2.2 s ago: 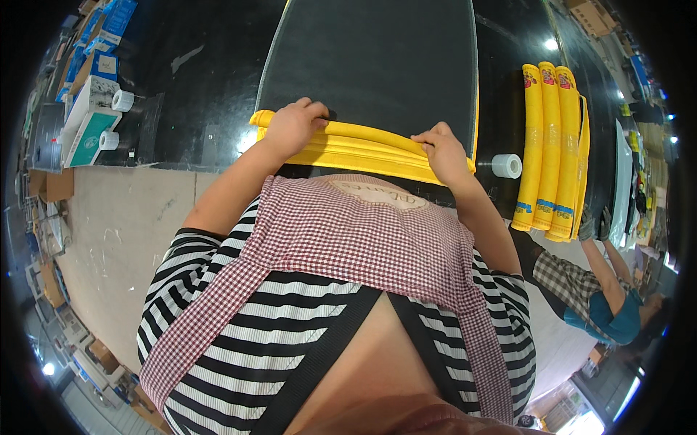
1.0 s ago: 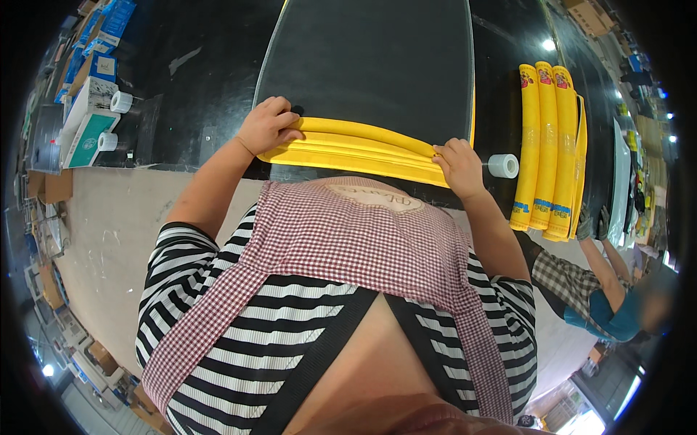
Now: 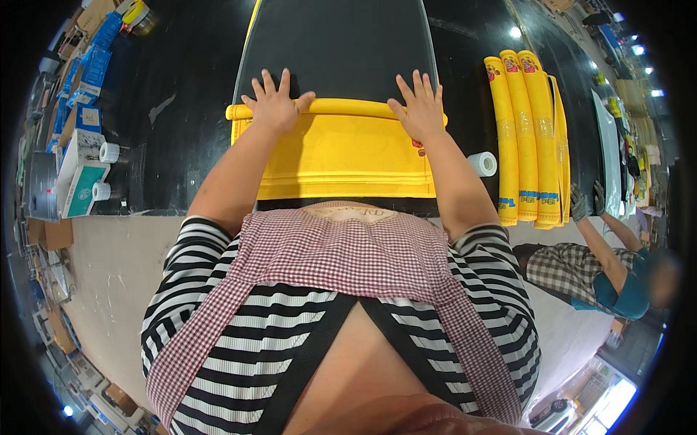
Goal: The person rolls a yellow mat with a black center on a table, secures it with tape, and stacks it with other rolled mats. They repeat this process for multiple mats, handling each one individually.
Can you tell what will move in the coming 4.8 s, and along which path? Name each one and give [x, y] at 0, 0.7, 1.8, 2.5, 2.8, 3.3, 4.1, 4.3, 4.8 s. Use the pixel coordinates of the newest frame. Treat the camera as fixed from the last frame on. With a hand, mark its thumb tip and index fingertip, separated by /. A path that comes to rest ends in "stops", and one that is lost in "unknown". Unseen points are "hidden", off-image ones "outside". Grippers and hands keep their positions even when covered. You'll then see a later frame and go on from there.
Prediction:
yellow mat with black backing: [338, 65] [332, 46] [327, 71] [339, 64] [349, 108] [370, 105] [357, 92] [358, 75] [357, 53]
left hand: [308, 99]/[283, 72] [310, 95]/[312, 77] [324, 99]/[305, 72] [317, 105]/[319, 82] [309, 159]/[306, 135] [272, 146]/[258, 134] [363, 141]/[362, 107] [366, 92]/[355, 67] [347, 73]/[345, 50]
right hand: [389, 104]/[400, 79] [394, 103]/[396, 82] [398, 109]/[400, 92] [378, 105]/[383, 85] [415, 160]/[416, 137] [465, 149]/[469, 141] [450, 93]/[460, 84] [409, 99]/[412, 81] [378, 74]/[386, 50]

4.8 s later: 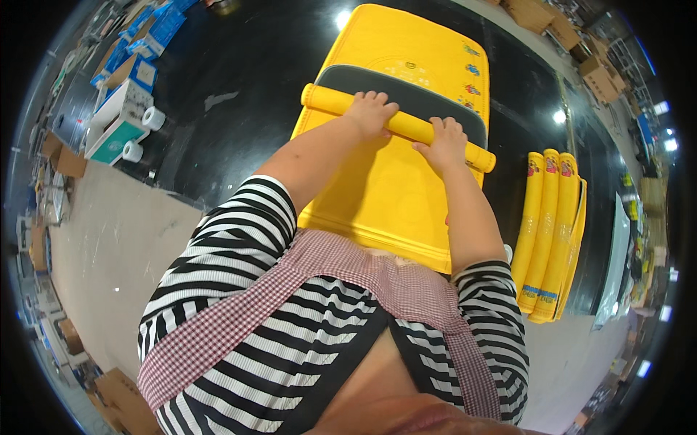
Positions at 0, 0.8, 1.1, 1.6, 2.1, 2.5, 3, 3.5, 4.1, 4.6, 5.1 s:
yellow mat with black backing: [403, 117] [383, 200] [377, 196] [369, 200] [367, 209] [365, 208] [376, 205] [387, 206] [375, 207] stops
roll of clear tape: [507, 253] [507, 253] [507, 253] [507, 253] [507, 253] [507, 253] [507, 253] [497, 262] [404, 200] [400, 209] [377, 242]
left hand: [387, 135]/[392, 110] [362, 220]/[386, 194] [372, 215]/[390, 189] [347, 209]/[348, 182] [276, 196]/[265, 175] [276, 196]/[268, 178] [359, 219]/[381, 193] [365, 220]/[387, 195] [374, 224]/[384, 185] [391, 206]/[394, 202] [366, 185]/[363, 176]
right hand: [417, 145]/[432, 122] [386, 211]/[406, 174] [481, 207]/[487, 197] [461, 228]/[471, 214] [470, 236]/[479, 226] [468, 234]/[477, 225] [497, 221]/[506, 210] [507, 258]/[505, 252] [394, 201]/[393, 189] [390, 197]/[396, 175] [381, 229]/[399, 189]

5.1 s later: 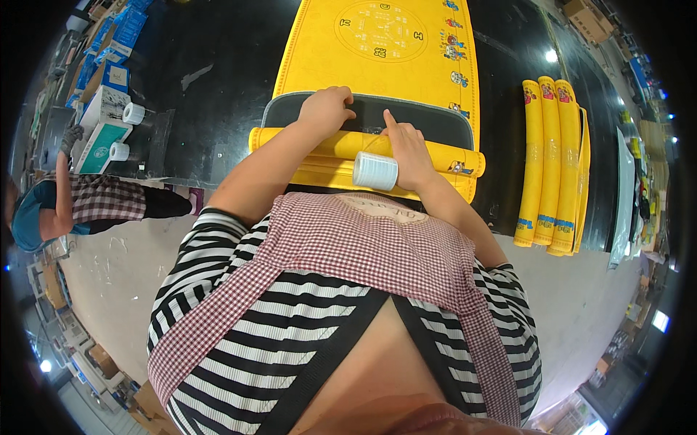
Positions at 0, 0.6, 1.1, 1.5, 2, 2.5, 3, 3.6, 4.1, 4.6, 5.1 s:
yellow mat with black backing: [367, 141] [373, 131] [371, 103] [381, 84] [381, 131] [384, 90] [389, 142] [388, 94] [397, 104] [396, 104] [398, 76]
roll of clear tape: [376, 171] [385, 147] [381, 88] [390, 59] [383, 164] [394, 58] [395, 186] [412, 59] [396, 149] [420, 68] [400, 84]
left hand: [353, 118]/[348, 110] [369, 150]/[368, 118] [370, 113]/[375, 87] [370, 92]/[371, 73] [379, 142]/[381, 112] [381, 108]/[375, 81] [386, 156]/[380, 129] [391, 109]/[388, 79] [390, 120]/[387, 97] [380, 117]/[389, 93] [385, 87]/[386, 65]
right hand: [377, 159]/[387, 112] [392, 135]/[398, 104] [385, 93]/[388, 85] [402, 59]/[397, 59] [390, 152]/[393, 129] [410, 59]/[405, 61] [400, 167]/[401, 148] [426, 55]/[421, 58] [403, 138]/[401, 118] [411, 82]/[409, 79] [399, 95]/[399, 79]

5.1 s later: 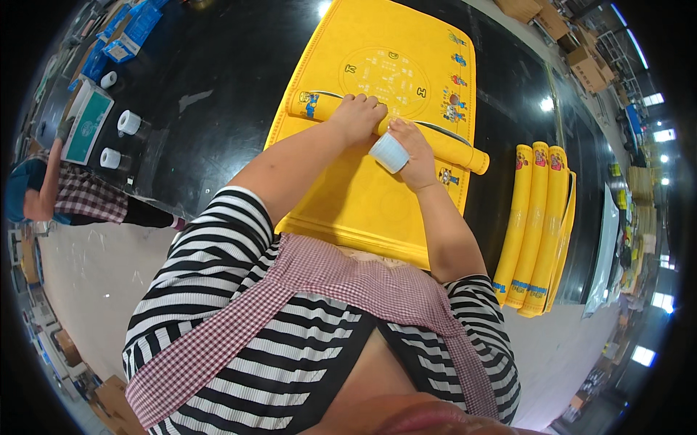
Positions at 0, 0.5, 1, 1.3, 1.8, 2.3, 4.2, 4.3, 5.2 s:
yellow mat with black backing: [392, 126] [406, 195] [552, 235] [573, 238] [557, 244] stops
yellow mat with black backing: [379, 111] [379, 111] [379, 111] [379, 111] [379, 111] [345, 131] outside outside [364, 121]
roll of clear tape: [390, 153] [436, 230] [544, 233] [553, 253] [532, 226] [480, 236] stops
left hand: [378, 135]/[382, 112] [410, 203]/[399, 169] [320, 227]/[340, 210] [295, 230]/[307, 214] [297, 239]/[311, 219] [299, 220]/[306, 210] unknown
right hand: [389, 149]/[392, 132] [431, 227]/[424, 206] [548, 227]/[545, 215] [564, 247]/[564, 242] [535, 230]/[538, 222] [490, 227]/[495, 213] [666, 239]/[666, 189] unknown

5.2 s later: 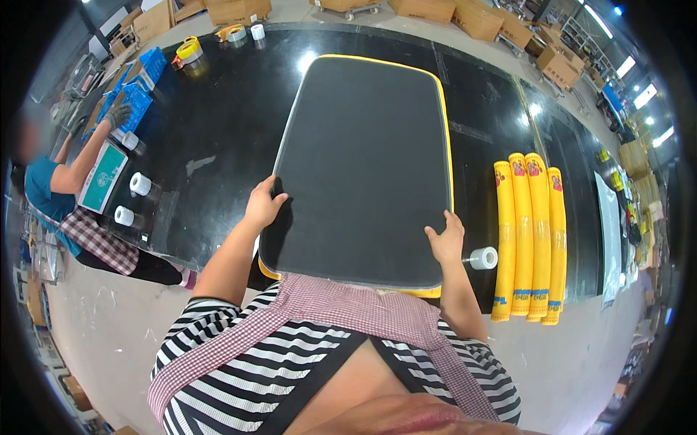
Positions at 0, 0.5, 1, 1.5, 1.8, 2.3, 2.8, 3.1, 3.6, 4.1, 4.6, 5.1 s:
yellow mat with black backing: [365, 163] [356, 168] [350, 163] [352, 159] [349, 177] [348, 187] [348, 192] [348, 189] [345, 190] [339, 187] [335, 187] [336, 176]
left hand: [284, 197]/[272, 175] [274, 233]/[266, 211] [261, 232]/[277, 214] [329, 218]/[332, 195] [324, 241]/[328, 222] [321, 251]/[328, 237] [320, 252]/[327, 246] [322, 240]/[325, 239] [308, 241]/[310, 235] [289, 230]/[283, 228] [282, 243]/[277, 235] [279, 217]/[281, 211]
right hand: [426, 230]/[446, 212] [437, 230]/[446, 226] [458, 243]/[443, 237] [383, 220]/[384, 203] [381, 242]/[379, 224] [379, 256]/[375, 243] [380, 257]/[376, 252] [380, 250]/[380, 247] [390, 252]/[382, 247] [398, 250]/[387, 243] [398, 257]/[398, 249] [405, 234]/[401, 225]

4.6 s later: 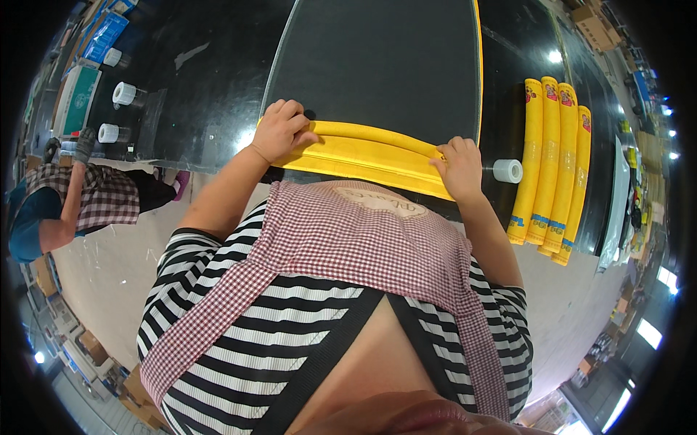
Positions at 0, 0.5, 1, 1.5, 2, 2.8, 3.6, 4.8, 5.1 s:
yellow mat with black backing: [377, 74] [375, 61] [378, 44] [390, 29] [392, 24] [376, 63] [388, 40] [365, 102] [375, 74]
left hand: [313, 133]/[307, 123] [309, 103]/[312, 96] [350, 97]/[332, 61] [362, 42]/[354, 27] [356, 66]/[350, 55] [356, 74]/[356, 62] [372, 73]/[376, 50] [346, 158]/[358, 132] [375, 73]/[373, 54]
right hand: [439, 159]/[441, 150] [448, 136]/[445, 125] [429, 115]/[440, 88] [433, 88]/[438, 78] [438, 81]/[438, 74] [402, 134]/[407, 109] [407, 79]/[417, 61] [464, 145]/[471, 131] [420, 109]/[427, 90]

